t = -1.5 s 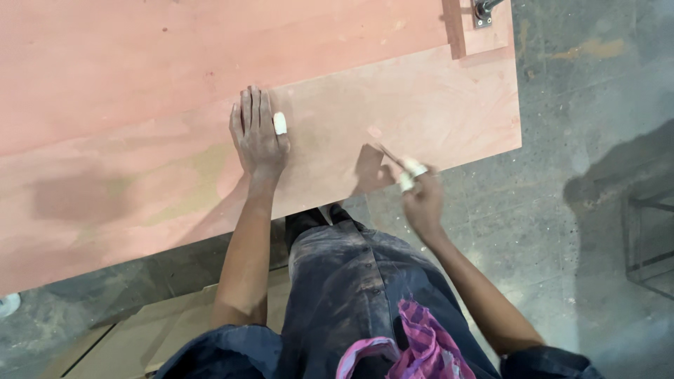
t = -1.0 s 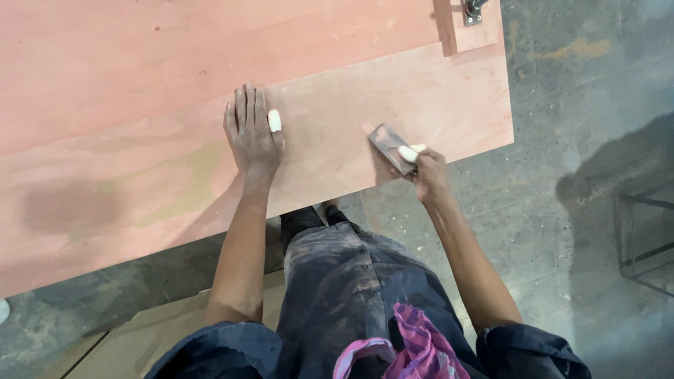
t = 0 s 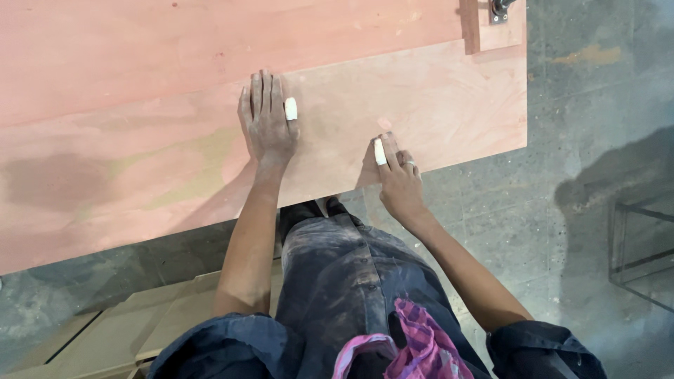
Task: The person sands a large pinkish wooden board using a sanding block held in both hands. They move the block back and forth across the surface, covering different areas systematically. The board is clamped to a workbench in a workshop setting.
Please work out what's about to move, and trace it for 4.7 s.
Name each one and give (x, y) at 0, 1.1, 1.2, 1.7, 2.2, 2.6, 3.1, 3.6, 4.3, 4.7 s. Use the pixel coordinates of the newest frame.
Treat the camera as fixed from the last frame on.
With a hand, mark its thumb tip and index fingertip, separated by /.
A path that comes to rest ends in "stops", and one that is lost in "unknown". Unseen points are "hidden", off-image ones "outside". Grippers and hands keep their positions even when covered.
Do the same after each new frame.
small grey sanding block: (390, 153) (416, 117) (368, 139) (380, 140) (390, 137) (423, 114) (400, 134) (408, 124) (338, 126) (215, 98)
left hand: (288, 102)/(274, 76) (291, 101)/(275, 75) (291, 100)/(275, 74) (323, 122)/(321, 90) (366, 151)/(363, 122) (367, 149)/(363, 119) (367, 150)/(364, 120) (365, 153)/(362, 124) (368, 149)/(359, 115) (294, 118)/(272, 89)
right hand: (390, 185)/(381, 143) (396, 140)/(400, 131) (385, 142)/(385, 126) (391, 142)/(391, 127) (404, 139)/(404, 123) (397, 143)/(395, 125) (401, 138)/(402, 125) (405, 143)/(405, 129) (388, 109)/(388, 86) (372, 106)/(369, 73)

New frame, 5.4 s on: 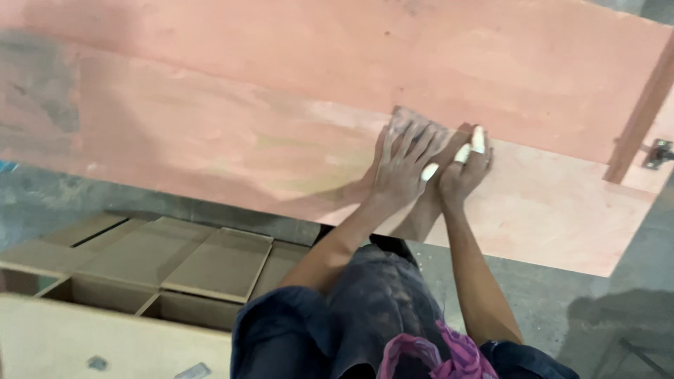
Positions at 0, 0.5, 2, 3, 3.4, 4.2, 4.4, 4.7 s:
small grey sanding block: (418, 126) (413, 131) (337, 95) (400, 167) (293, 120) (379, 156) (291, 115) (391, 155)
left hand: (398, 161)/(392, 124) (398, 163)/(408, 126) (382, 129)/(375, 91) (299, 163)/(278, 141) (286, 167)/(258, 153) (285, 160)/(255, 148) stops
right hand: (469, 151)/(479, 133) (469, 148)/(477, 130) (471, 186)/(478, 166) (386, 182)/(379, 148) (326, 167)/(309, 129) (366, 188)/(346, 157) (322, 164)/(303, 126) (388, 186)/(365, 160)

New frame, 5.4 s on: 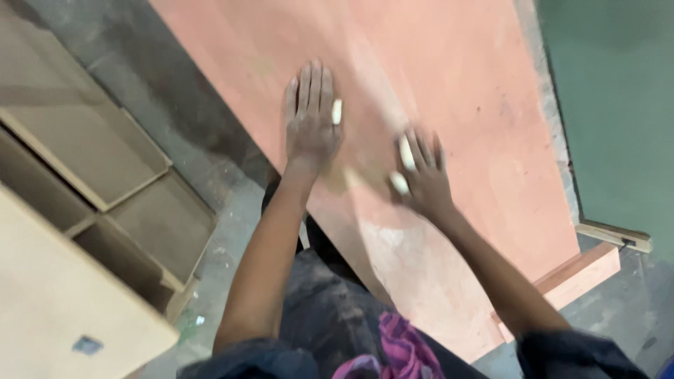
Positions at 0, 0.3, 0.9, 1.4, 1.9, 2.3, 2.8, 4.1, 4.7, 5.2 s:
small grey sanding block: (415, 149) (376, 75) (376, 64) (359, 41) (346, 14) (344, 17) outside (411, 115) (416, 196) (437, 176)
left hand: (343, 106)/(329, 72) (338, 100)/(321, 65) (329, 94)/(312, 59) (328, 83)/(315, 51) (279, 49)/(259, 8) (279, 43)/(261, 3) (286, 44)/outside (291, 40)/outside (305, 38)/outside (325, 54)/(331, 13)
right hand: (387, 174)/(401, 135) (365, 134)/(379, 93) (364, 116)/(381, 74) (350, 96)/(366, 52) (332, 82)/(352, 32) (326, 76)/(346, 30) (302, 53)/(321, 4) (363, 99)/(393, 75) (377, 175)/(389, 170) (410, 166)/(434, 168)

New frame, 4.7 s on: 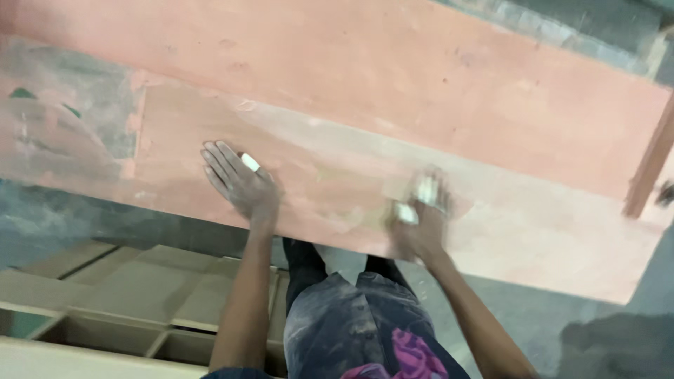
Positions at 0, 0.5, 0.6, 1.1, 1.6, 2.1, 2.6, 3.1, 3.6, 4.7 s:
small grey sanding block: (430, 191) (436, 160) (317, 151) (350, 157) (340, 179) (337, 190) (326, 164) (313, 119) (308, 107) (433, 222)
left hand: (250, 161)/(218, 145) (261, 170)/(244, 143) (262, 168)/(246, 143) (280, 182)/(267, 151) (284, 182)/(272, 152) (290, 183)/(285, 153) (292, 190)/(284, 156) (287, 181)/(277, 151) (282, 175)/(270, 144) (414, 242)/(443, 226)
right hand: (380, 201)/(393, 184) (404, 171)/(430, 154) (341, 180)/(358, 157) (358, 179)/(370, 162) (354, 185)/(367, 166) (342, 212)/(355, 192) (328, 196)/(343, 170) (330, 155)/(347, 129) (300, 144)/(306, 117) (488, 259)/(513, 260)

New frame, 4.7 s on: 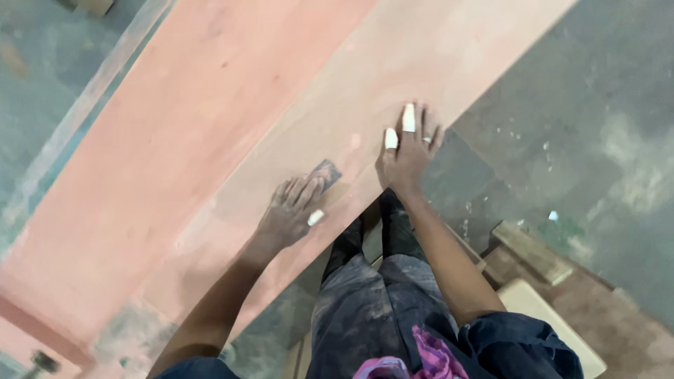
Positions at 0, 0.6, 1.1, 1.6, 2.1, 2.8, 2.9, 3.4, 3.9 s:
small grey sanding block: (319, 180) (353, 189) (374, 148) (387, 115) (381, 95) (336, 219) (347, 168) (283, 234) (292, 227)
left hand: (329, 206)/(327, 173) (382, 185)/(379, 146) (391, 183)/(388, 144) (401, 156)/(396, 114) (394, 148)/(384, 108) (371, 229)/(348, 189) (382, 208)/(358, 164) (322, 229)/(284, 221) (307, 233)/(273, 230)
right hand: (398, 138)/(416, 112) (418, 149)/(429, 125) (423, 149)/(429, 124) (419, 139)/(427, 116) (417, 138)/(424, 114) (403, 131)/(409, 106) (399, 129)/(404, 104) (376, 131)/(379, 106) (360, 135)/(365, 111)

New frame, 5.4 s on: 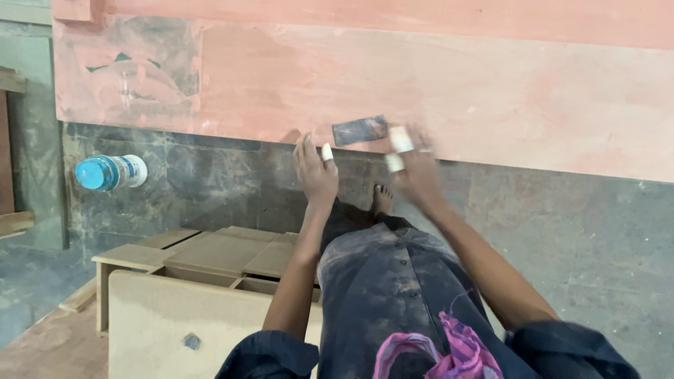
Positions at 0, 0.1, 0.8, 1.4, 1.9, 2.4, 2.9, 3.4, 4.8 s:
small grey sanding block: (360, 131) (362, 124) (477, 116) (369, 127) (437, 105) (422, 134) (480, 148) (467, 140) (530, 128)
left hand: (327, 148)/(311, 131) (326, 149)/(311, 131) (320, 129)/(316, 106) (330, 135)/(330, 113) (334, 137)/(333, 114) (377, 152)/(376, 130) (426, 167)/(431, 142) (437, 165)/(444, 137) (415, 160)/(423, 127)
right hand: (397, 157)/(403, 128) (372, 160)/(375, 129) (409, 141)/(436, 114) (392, 136)/(411, 113) (386, 126)/(402, 110) (413, 160)/(424, 132) (454, 168)/(470, 143) (464, 170)/(477, 140) (487, 156)/(500, 130)

